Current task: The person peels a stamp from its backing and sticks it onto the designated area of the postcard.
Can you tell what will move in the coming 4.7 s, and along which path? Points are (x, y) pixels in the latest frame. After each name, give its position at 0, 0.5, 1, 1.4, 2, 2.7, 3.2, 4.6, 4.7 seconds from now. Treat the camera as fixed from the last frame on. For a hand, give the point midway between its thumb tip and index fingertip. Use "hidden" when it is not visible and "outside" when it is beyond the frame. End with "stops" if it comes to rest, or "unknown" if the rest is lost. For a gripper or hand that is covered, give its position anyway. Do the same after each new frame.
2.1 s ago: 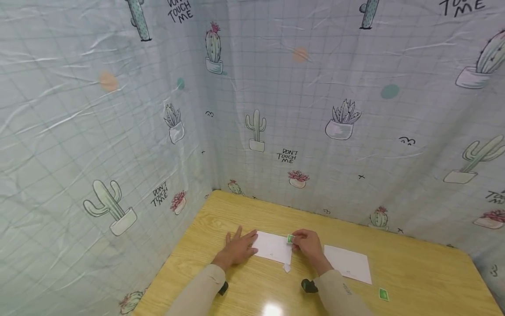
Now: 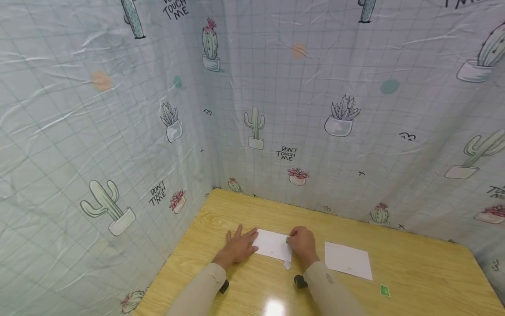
right hand: (289, 240) (290, 240) (288, 240) (288, 242) (290, 242) (305, 239) (321, 234) (352, 232) (354, 233)

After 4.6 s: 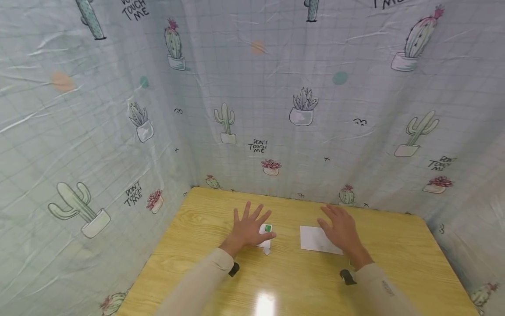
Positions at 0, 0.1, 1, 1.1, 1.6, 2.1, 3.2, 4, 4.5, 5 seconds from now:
right hand: (320, 214) (322, 215) (335, 220) (336, 221) (340, 226) (339, 230) (341, 237) (351, 253) (353, 263) (352, 263)

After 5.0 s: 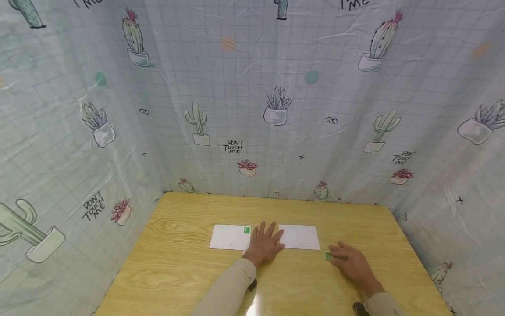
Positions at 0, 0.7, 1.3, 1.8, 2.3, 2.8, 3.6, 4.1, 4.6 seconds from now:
green postage stamp: (328, 255) (328, 255) (328, 250) (326, 243) (318, 236) (314, 231) (309, 228) (306, 228) (304, 228)
right hand: (328, 257) (328, 254) (328, 247) (325, 242) (317, 238) (313, 232) (307, 228) stops

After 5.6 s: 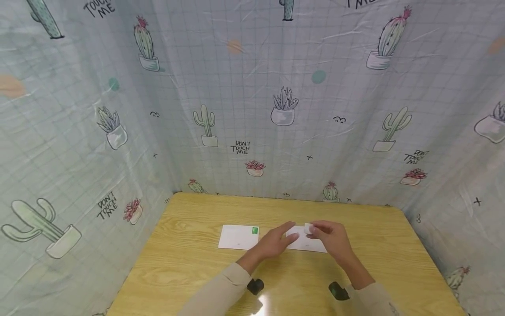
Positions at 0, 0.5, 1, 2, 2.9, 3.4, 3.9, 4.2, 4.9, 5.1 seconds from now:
right hand: (308, 227) (308, 226) (308, 226) (304, 235) stops

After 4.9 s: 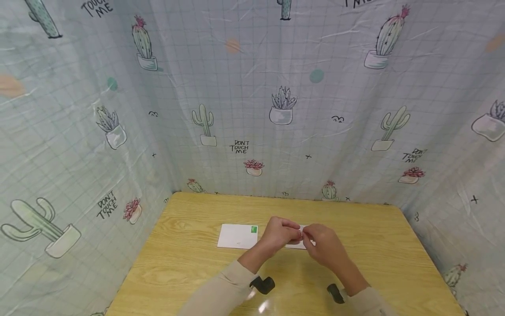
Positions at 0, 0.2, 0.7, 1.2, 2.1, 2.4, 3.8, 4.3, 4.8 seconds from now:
right hand: (302, 237) (304, 236) (304, 231) (302, 231) (304, 227) stops

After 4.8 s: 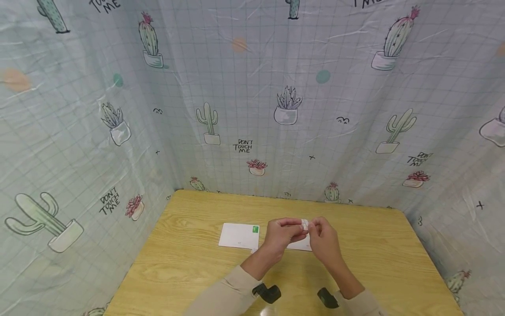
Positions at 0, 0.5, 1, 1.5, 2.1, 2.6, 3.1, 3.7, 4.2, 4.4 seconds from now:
green postage stamp: (305, 225) (305, 224) (306, 226) (307, 225) (308, 225) (309, 226) (310, 228) (311, 230) stops
small white stamp backing paper: hidden (309, 224) (312, 224) (327, 229) (342, 246) (334, 275) stops
left hand: (303, 225) (304, 225) (304, 226) (305, 226) (305, 226) (306, 225) (307, 228) (307, 229) (309, 230) (310, 232)
right hand: (309, 227) (311, 226) (316, 226) (332, 231) (346, 247) (337, 242) (316, 233) stops

